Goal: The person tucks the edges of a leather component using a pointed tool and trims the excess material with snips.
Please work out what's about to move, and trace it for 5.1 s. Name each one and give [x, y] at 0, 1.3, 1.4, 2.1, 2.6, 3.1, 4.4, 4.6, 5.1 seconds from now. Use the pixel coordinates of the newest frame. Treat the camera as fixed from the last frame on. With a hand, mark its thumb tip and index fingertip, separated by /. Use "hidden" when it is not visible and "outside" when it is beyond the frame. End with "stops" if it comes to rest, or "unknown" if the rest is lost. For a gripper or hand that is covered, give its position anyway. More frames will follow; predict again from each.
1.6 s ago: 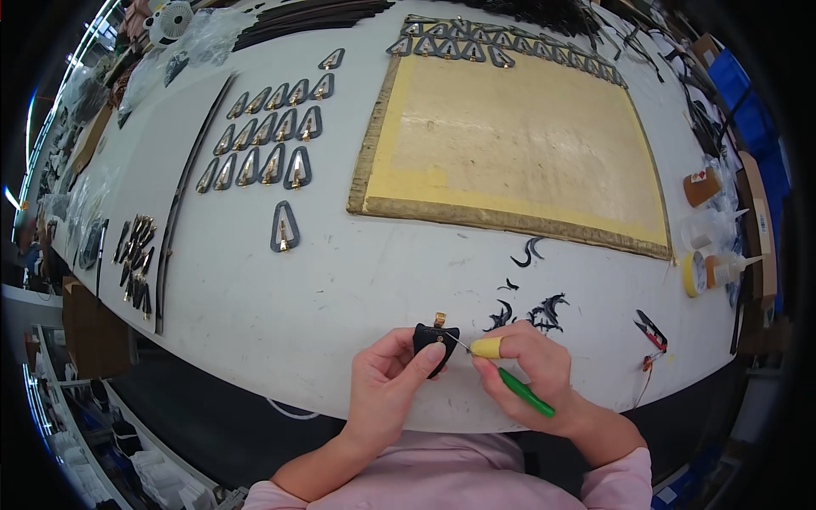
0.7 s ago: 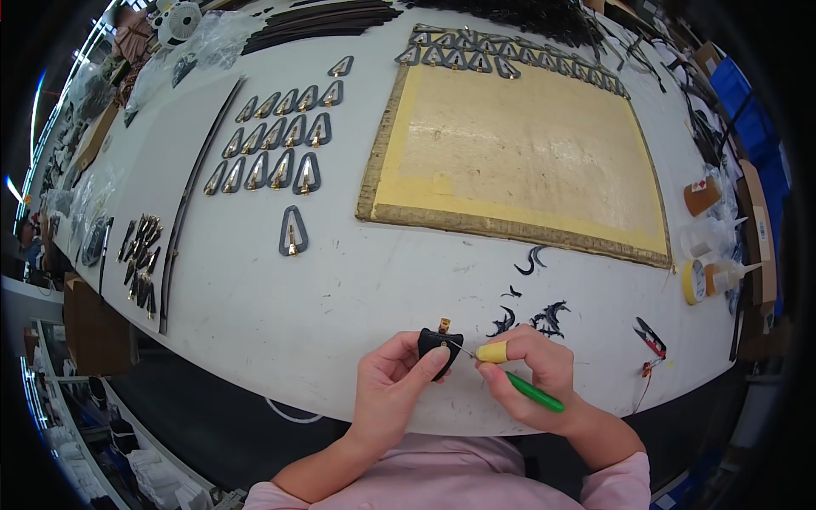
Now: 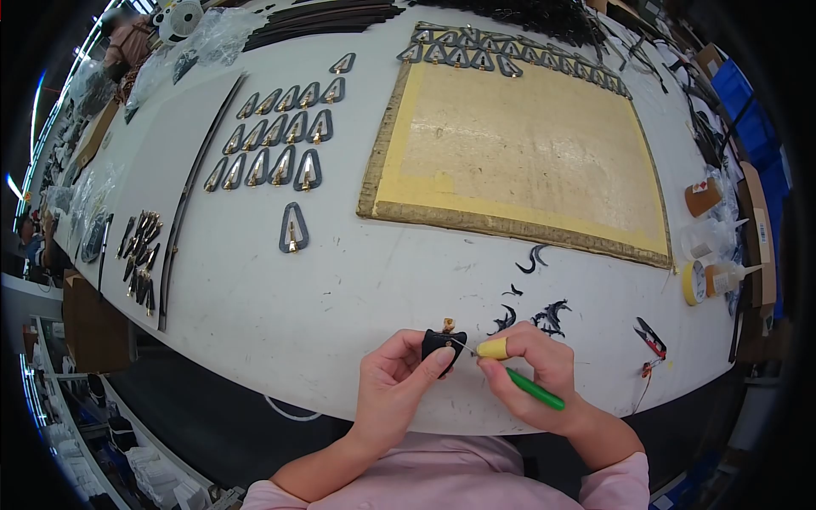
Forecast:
green-handled awl: [522, 381] [523, 382] [523, 382] [529, 381] [524, 381] [517, 386] [523, 380] [522, 383] [550, 373]
right hand: [488, 364]/[490, 355] [491, 362]/[491, 356] [490, 362]/[490, 356] [490, 366]/[498, 353] [489, 364]/[499, 353] [484, 364]/[498, 355] [488, 360]/[500, 351] [487, 359]/[500, 352] [505, 343]/[500, 322]

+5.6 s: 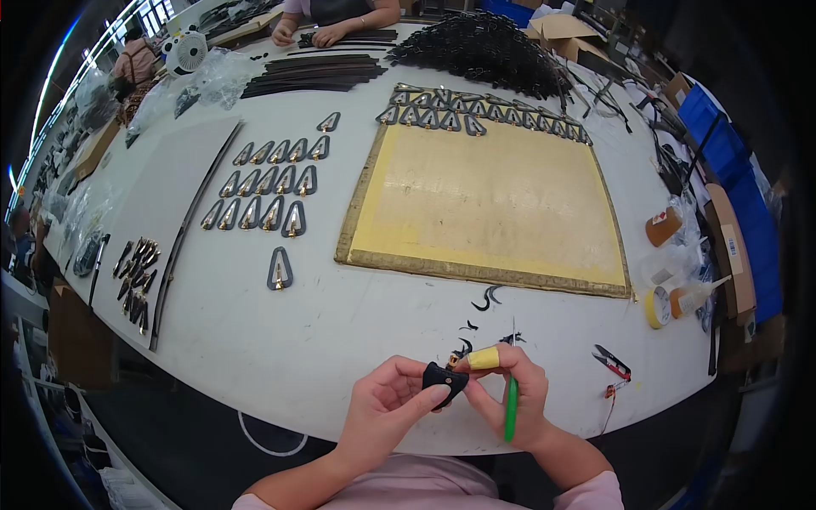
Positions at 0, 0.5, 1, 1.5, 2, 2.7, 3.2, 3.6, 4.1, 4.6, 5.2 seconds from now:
black leather tab with gold hardware: [445, 381] [445, 387] [442, 386] [445, 394] [442, 387] [443, 393] [439, 384] [437, 387] [436, 388] [434, 392] [443, 408]
green-handled awl: [513, 395] [512, 395] [509, 400] [517, 390] [500, 402] [494, 403] [498, 388] [494, 387] [491, 386] [489, 387] [504, 391]
left hand: [440, 391]/[437, 371] [442, 392]/[439, 382] [434, 392]/[440, 387] [434, 398]/[437, 393] [436, 393]/[436, 388] [439, 399]/[440, 392] [441, 396]/[442, 383] [437, 392]/[436, 385] [434, 393]/[432, 390] [435, 394]/[429, 395] [425, 396]/[452, 402]
right hand: [467, 380]/[471, 362] [467, 379]/[465, 366] [461, 386]/[464, 369] [464, 395]/[466, 377] [460, 386]/[469, 368] [462, 379]/[471, 369] [456, 375]/[455, 361] [453, 372]/[456, 366] [450, 372]/[454, 370] [447, 378]/[453, 374] [460, 384]/[452, 374]

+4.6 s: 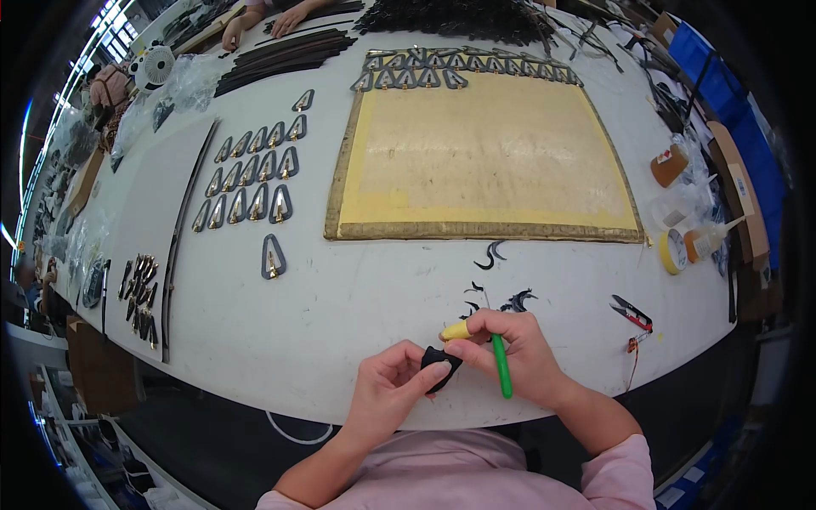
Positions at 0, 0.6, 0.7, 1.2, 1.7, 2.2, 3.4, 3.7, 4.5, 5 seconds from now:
black leather tab with gold hardware: [441, 365] [451, 383] [442, 375] [426, 340] [422, 341] [418, 343] [396, 334] [404, 336] [396, 327] [402, 329]
green-handled awl: [500, 354] [516, 358] [503, 354] [478, 349] [476, 351] [469, 357] [443, 390] [466, 366] [469, 380] [467, 385]
left hand: [443, 367]/[436, 368] [429, 372]/[461, 375] [429, 369]/[452, 362] [428, 351]/[417, 330] [422, 350]/[410, 332] [417, 349]/[406, 339] [395, 335]/[388, 331] [399, 338]/[392, 334] [390, 326]/[387, 320] [397, 329]/[391, 325]
right hand: [453, 349]/[460, 343] [467, 355]/[457, 344] [461, 349]/[453, 336] [441, 353]/[441, 336] [441, 349]/[438, 333] [436, 351]/[434, 339] [422, 373]/[407, 319] [426, 369]/[410, 317] [436, 379]/[419, 328] [433, 390]/[421, 326]

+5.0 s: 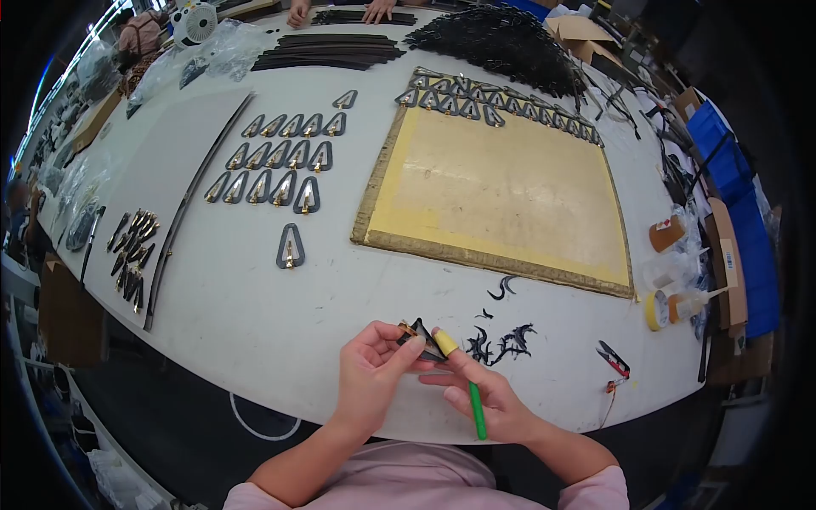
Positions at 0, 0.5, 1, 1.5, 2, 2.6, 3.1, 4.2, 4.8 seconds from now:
black leather tab with gold hardware: [422, 342] [423, 344] [439, 349] [443, 355] [441, 354] [445, 362] [445, 365] [443, 364] [448, 371]
green-handled awl: [476, 400] [461, 408] [473, 381] [483, 371] [477, 376] [493, 358] [480, 362] stops
left hand: [419, 341]/[411, 336] [425, 347]/[416, 344] [432, 355]/[422, 342] [422, 347]/[425, 339] [420, 346]/[419, 345] [425, 349]/[423, 353] [426, 351]/[426, 354] [426, 348]/[426, 348] [441, 364]/[438, 341]
right hand: [442, 403]/[439, 341] [445, 396]/[438, 340] [444, 373]/[452, 327] [457, 371]/[447, 331] [450, 369]/[451, 346] [460, 350]/[450, 355] [454, 359]/[452, 361] [455, 360]/[455, 359] [459, 359]/[459, 355]

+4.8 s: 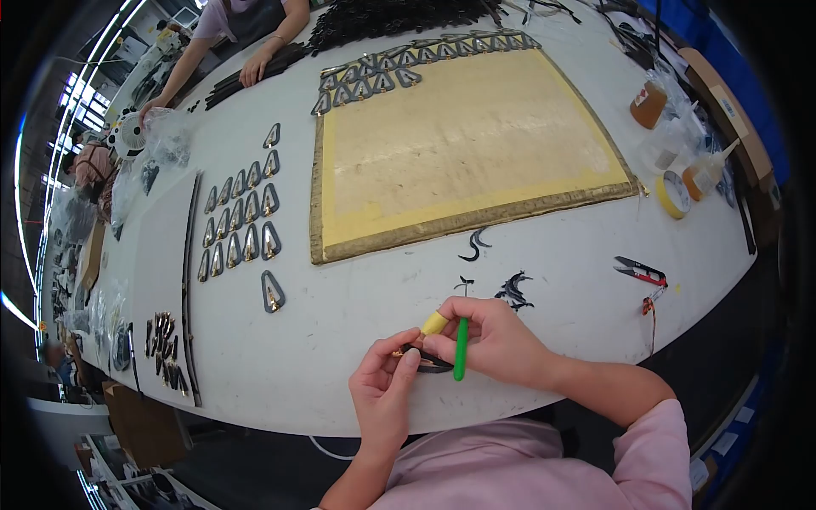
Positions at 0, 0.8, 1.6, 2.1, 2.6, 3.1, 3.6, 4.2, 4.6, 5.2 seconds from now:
black leather tab with gold hardware: [427, 360] [416, 341] [419, 343] [431, 351] [413, 355] [414, 352] [421, 359] [403, 352] [403, 352] [374, 357]
green-handled awl: [462, 337] [467, 333] [468, 331] [472, 330] [474, 340] [469, 342] [524, 299] [566, 226] stops
red and black thread snips: [643, 272] [643, 272] [643, 272] [643, 272] [643, 272] [643, 272] [643, 272] [636, 275] [604, 277] [426, 351]
left hand: [418, 354]/[410, 332] [409, 347]/[407, 336] [411, 344]/[411, 341] [425, 362]/[412, 337] [386, 343]/[394, 341] [385, 340]/[395, 344] [389, 346]/[400, 347] [367, 338]/[382, 343] [370, 341]/[381, 345] [337, 353]/[350, 360]
right hand: [429, 346]/[434, 340] [430, 333]/[429, 332] [432, 339]/[433, 338] [437, 346]/[441, 346] [434, 344]/[434, 346] [430, 353]/[432, 353] [500, 292]/[510, 276] [634, 283]/[636, 260] [599, 259]/[583, 254] [423, 371]/[422, 340]

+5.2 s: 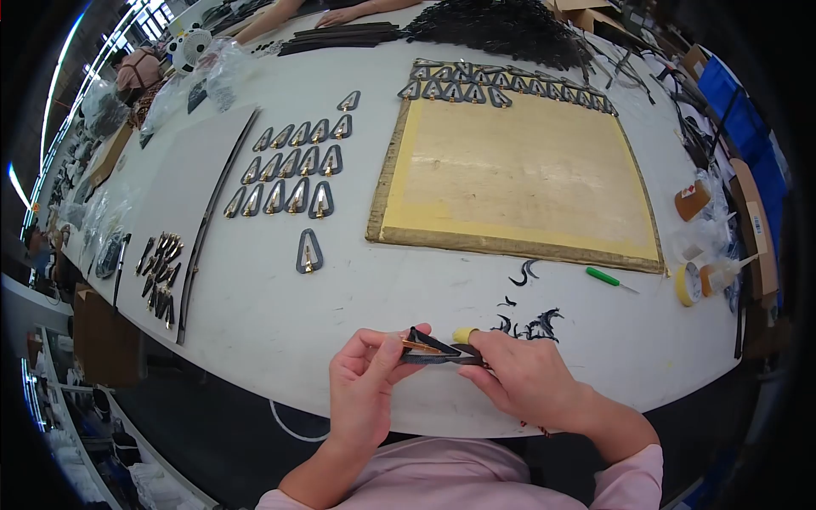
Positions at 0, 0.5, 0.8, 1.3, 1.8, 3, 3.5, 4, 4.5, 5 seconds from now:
black leather tab with gold hardware: [427, 348] [429, 348] [428, 347] [442, 350] stops
left hand: [389, 336]/[400, 345] [397, 338]/[404, 345] [396, 337]/[403, 344] [411, 340]/[417, 346] [409, 340]/[415, 347] [409, 336]/[420, 345] stops

